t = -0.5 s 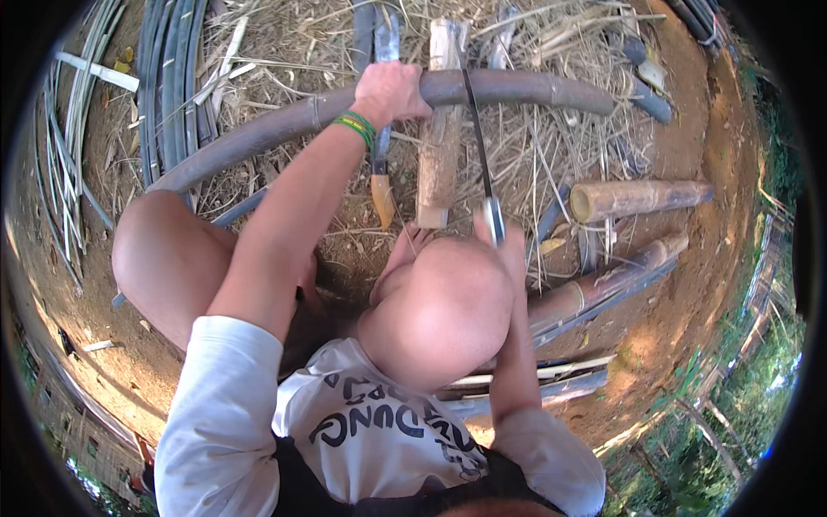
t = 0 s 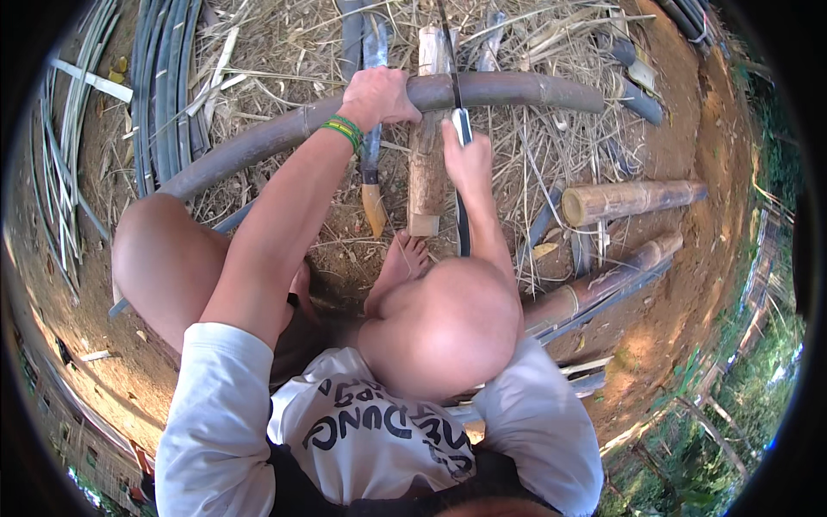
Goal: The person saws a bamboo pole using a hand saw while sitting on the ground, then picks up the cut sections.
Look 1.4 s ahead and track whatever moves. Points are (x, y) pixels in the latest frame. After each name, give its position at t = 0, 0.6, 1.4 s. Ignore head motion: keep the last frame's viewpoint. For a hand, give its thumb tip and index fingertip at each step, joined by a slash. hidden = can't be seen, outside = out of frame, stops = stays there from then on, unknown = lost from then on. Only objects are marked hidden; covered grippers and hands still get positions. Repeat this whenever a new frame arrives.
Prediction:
hand saw with black and white handle: (456, 88) (446, 88) (452, 127)
left hand: (416, 119)/(394, 96) (412, 117)/(394, 73) (418, 135)/(391, 101)
right hand: (445, 127)/(454, 149) (439, 121)/(448, 144) (440, 159)/(447, 181)

